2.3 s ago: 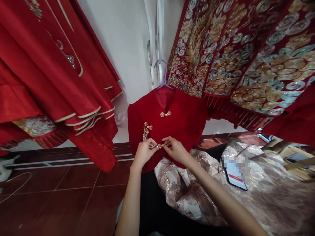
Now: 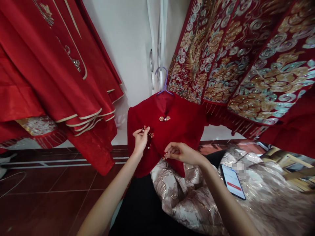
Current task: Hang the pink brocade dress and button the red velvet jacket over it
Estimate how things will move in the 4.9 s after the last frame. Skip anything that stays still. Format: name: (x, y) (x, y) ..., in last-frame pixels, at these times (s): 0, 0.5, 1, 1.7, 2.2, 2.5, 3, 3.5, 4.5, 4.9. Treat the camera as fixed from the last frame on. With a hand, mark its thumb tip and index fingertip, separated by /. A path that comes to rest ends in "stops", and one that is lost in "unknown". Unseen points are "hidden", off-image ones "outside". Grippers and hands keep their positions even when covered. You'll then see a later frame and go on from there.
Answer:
red velvet jacket: (167, 130) (167, 132) (167, 133) (167, 134) (165, 107) (166, 106) (166, 110) (141, 152) hidden hidden
pink brocade dress: (193, 196) (193, 196) (193, 196) (193, 196) (193, 196) (193, 196) (193, 196) (186, 186) stops
right hand: (167, 156)/(166, 154) (174, 151)/(171, 149) (180, 135)/(177, 133) (169, 109)/(167, 103) (182, 114)/(188, 111) (195, 112)/(197, 109) (198, 113)/(200, 114) (204, 109)/(202, 107) (215, 128)/(212, 126) (218, 124)/(216, 121)

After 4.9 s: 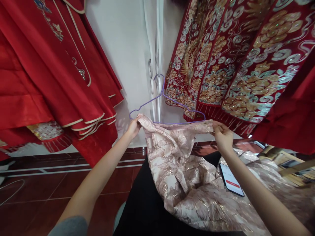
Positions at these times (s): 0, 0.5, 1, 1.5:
left hand: (142, 116)/(142, 116) (143, 118)/(144, 118) (144, 118)/(145, 119) (134, 123)/(134, 122)

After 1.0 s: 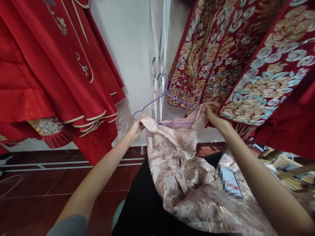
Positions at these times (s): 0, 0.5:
left hand: (145, 117)/(147, 118) (135, 122)/(135, 120)
right hand: (205, 107)/(201, 107) (191, 107)/(190, 108)

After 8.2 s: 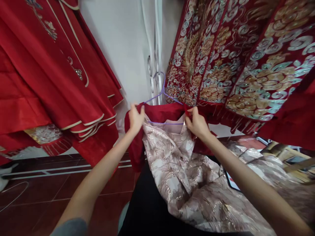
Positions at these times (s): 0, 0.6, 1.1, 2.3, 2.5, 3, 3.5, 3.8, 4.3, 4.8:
red velvet jacket: (165, 114) (173, 115) (170, 134) (167, 129) (167, 129) (169, 125) (168, 130) stops
left hand: (145, 108)/(142, 106) (157, 126)/(157, 120) (158, 126)/(158, 124) (160, 127)/(164, 123) (156, 126)/(164, 124) (158, 125)/(167, 126) (148, 139)/(148, 138) (149, 138)/(146, 132) (149, 135)/(148, 132) (149, 141)/(146, 135)
right hand: (186, 116)/(187, 112) (171, 129)/(173, 124) (164, 124)/(162, 122) (162, 134)/(168, 117) (161, 144)/(164, 125) (170, 141)/(172, 135) (152, 133)/(150, 130) (153, 134)/(150, 132) (151, 133)/(149, 131) (154, 135)/(151, 134)

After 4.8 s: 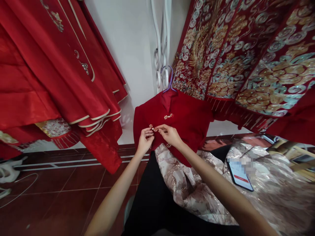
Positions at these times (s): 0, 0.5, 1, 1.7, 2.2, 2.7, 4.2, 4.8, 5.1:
left hand: (154, 137)/(150, 131) (149, 150)/(149, 149) (168, 165)/(169, 160) (166, 162)/(168, 159) (164, 151)/(162, 148) (165, 151)/(164, 148) (162, 154)/(160, 148) (164, 151)/(163, 151) (161, 145)/(160, 142)
right hand: (160, 131)/(156, 130) (168, 152)/(171, 149) (172, 153)/(172, 149) (167, 150)/(168, 148) (168, 149)/(167, 147) (168, 148)/(167, 147) (172, 145)/(172, 141) (166, 152)/(167, 149) (168, 151)/(169, 149)

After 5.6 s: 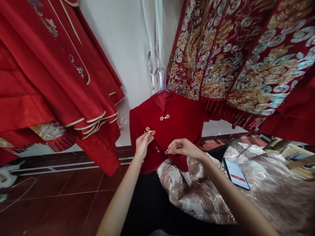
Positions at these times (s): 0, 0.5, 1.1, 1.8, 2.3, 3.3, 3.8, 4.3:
red velvet jacket: (167, 130) (167, 131) (168, 131) (166, 114) (166, 105) (147, 147) stops
pink brocade dress: (193, 187) (193, 187) (193, 187) (193, 187) (193, 187) (189, 177) (189, 175) (191, 175)
left hand: (150, 132)/(151, 132) (152, 128)/(146, 128) (167, 120)/(168, 120) (153, 119)/(151, 120) (149, 109)/(142, 109) (132, 126)/(134, 128) (145, 114)/(146, 114) (145, 113)/(146, 114)
right hand: (170, 153)/(169, 150) (173, 153)/(171, 151) (184, 154)/(181, 151) (169, 111)/(177, 110) (189, 105)/(189, 106) (204, 122)/(204, 123) (201, 123)/(201, 121) (214, 117)/(213, 116)

